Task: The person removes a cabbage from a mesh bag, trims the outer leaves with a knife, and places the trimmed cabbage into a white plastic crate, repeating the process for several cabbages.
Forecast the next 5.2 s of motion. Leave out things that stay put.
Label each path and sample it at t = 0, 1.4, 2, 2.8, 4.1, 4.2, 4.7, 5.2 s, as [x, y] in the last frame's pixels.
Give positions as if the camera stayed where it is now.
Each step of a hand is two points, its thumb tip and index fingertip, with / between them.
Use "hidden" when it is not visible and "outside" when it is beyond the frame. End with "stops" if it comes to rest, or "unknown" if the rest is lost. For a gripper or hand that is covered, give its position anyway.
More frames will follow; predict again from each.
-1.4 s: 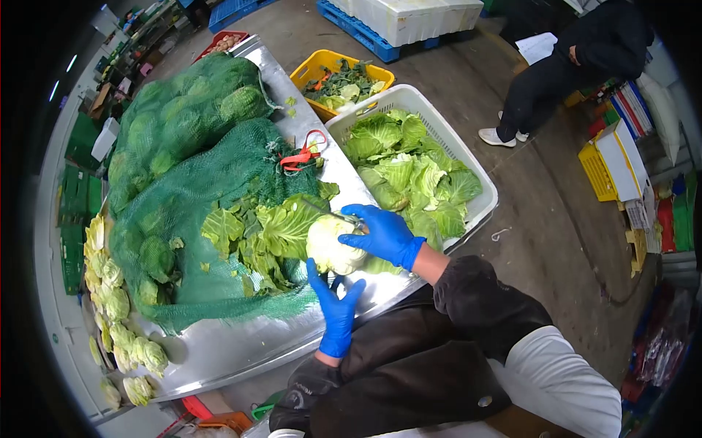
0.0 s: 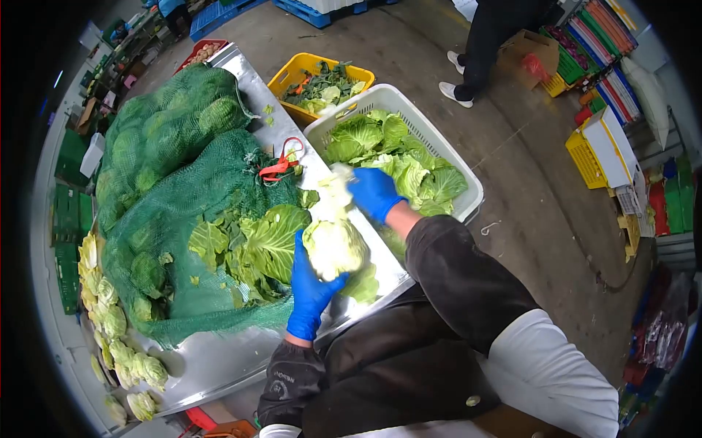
pale green cabbage: [333, 247] [298, 267] [318, 275] [329, 288] [256, 300] [247, 308] [234, 315] [236, 323]
curved knife: hidden hidden [324, 182] [330, 242] hidden hidden [185, 329] [168, 325]
light green cabbage leaf: [362, 284] [362, 284] hidden hidden [324, 214] [339, 196] [324, 206] [324, 206]
left hand: [347, 273]/[300, 234] [270, 284]/[280, 262] [320, 272]/[339, 247] [304, 281]/[318, 260] [230, 305]/[239, 280] [219, 310]/[227, 285] [195, 332]/[197, 311] [195, 337]/[200, 317]
right hand: [343, 190]/[354, 190] [361, 224]/[363, 201] [337, 239]/[329, 229] [343, 275]/[325, 261] [350, 229]/[344, 232] [362, 188]/[357, 188] [198, 329]/[174, 299] [180, 328]/[160, 299]

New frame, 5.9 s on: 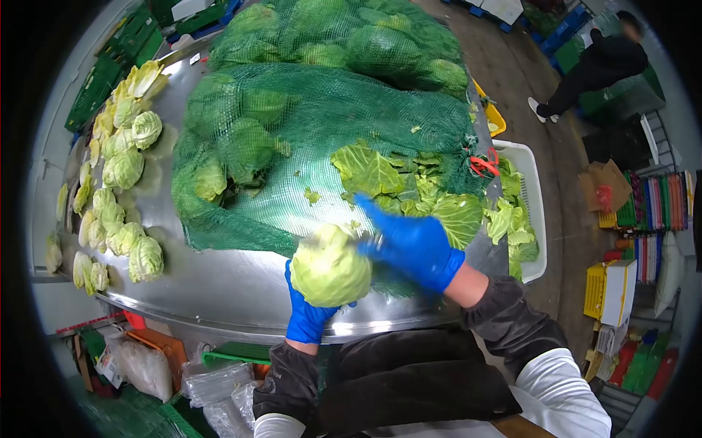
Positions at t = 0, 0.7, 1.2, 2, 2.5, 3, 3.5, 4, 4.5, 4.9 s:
pale green cabbage: [330, 267] [332, 270] [177, 233] [148, 169] stops
leafy green cabbage: hidden hidden hidden hidden [302, 257] [381, 299] [428, 281] [482, 246] [484, 241] [491, 243]
curved knife: [342, 244] [377, 166] [414, 243] [371, 262] [412, 242] [385, 273] [477, 238] [523, 272] [498, 246] hidden
green mesh bag of cabbages: [309, 153] [309, 153] [309, 153] [316, 159] [306, 184] [313, 174] stops
left hand: [331, 274]/[325, 245] [332, 276]/[336, 245] [151, 255]/[166, 225] [189, 189]/[185, 186] [165, 273]/[170, 264] [308, 322]/[294, 301] [416, 324]/[378, 271] [484, 259]/[474, 207] [487, 250]/[478, 202] [489, 257]/[489, 207]
right hand: [369, 242]/[371, 193] [357, 212]/[354, 201] [401, 252]/[403, 239] [380, 280]/[380, 264] [408, 252]/[405, 239] [393, 303]/[395, 252] [468, 262]/[453, 266] [515, 272]/[522, 262] [500, 263]/[498, 263] [485, 265]/[481, 251]

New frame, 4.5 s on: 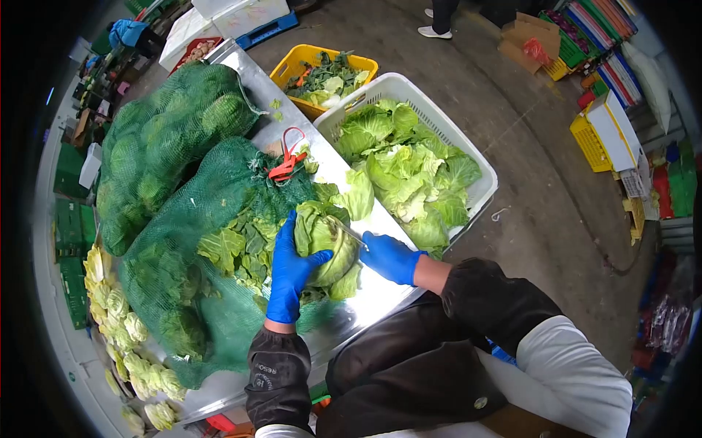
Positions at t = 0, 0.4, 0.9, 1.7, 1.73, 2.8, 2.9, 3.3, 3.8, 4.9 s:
leafy green cabbage: [324, 247] [329, 246] [367, 238] [366, 252] [367, 255] [376, 233] [370, 233] [366, 236] [370, 245] [383, 225]
curved knife: [353, 235] hidden hidden [382, 204] [386, 192] [387, 194] [388, 207] [365, 223] hidden hidden
large outer cabbage leaves: hidden hidden hidden [346, 223] [348, 215] [374, 151] stops
left hand: [329, 256]/[294, 215] [338, 260]/[301, 215] [371, 265]/[300, 236] [362, 265]/[297, 250] [361, 269]/[298, 254] [380, 258]/[330, 216] [384, 251]/[325, 218] [380, 254]/[326, 217] [386, 269]/[328, 237] [403, 249]/[352, 214]
right hand: [363, 253]/[371, 249] [360, 258]/[356, 242] [409, 249]/[406, 210] [408, 224]/[387, 207] [407, 213]/[391, 199] [388, 226]/[391, 205] [388, 229]/[392, 208] [387, 229]/[388, 207] [359, 203]/[375, 201] [391, 209]/[398, 193]

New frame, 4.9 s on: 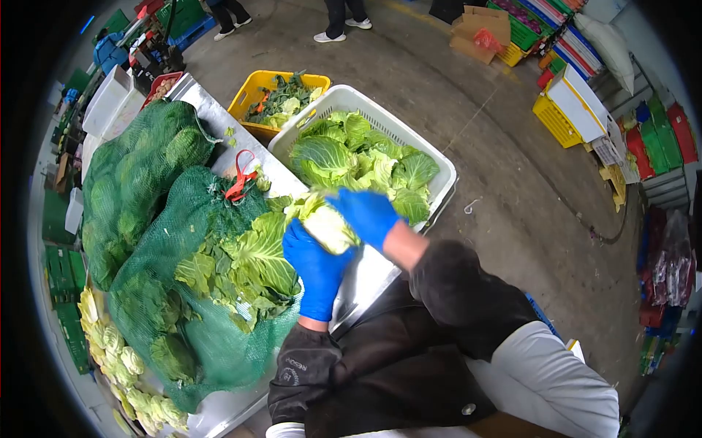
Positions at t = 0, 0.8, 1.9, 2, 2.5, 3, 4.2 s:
leafy green cabbage: [327, 227] [309, 240] [303, 271] [301, 266] [284, 282] [273, 277] [302, 248]
curved knife: hidden [307, 243] [286, 226] [284, 225] [305, 209] [300, 245] [316, 208]
left hand: [351, 247]/[296, 220] [340, 265]/[280, 241] [326, 287]/[266, 265] [324, 281]/[268, 257] [278, 295]/[250, 268] [245, 293]/[251, 271] [327, 270]/[270, 245]
right hand: [331, 210]/[339, 195] [332, 250]/[333, 215] [305, 244]/[315, 213] [298, 245]/[308, 226] [320, 221]/[324, 213] [290, 266]/[277, 236] [322, 224]/[335, 222]

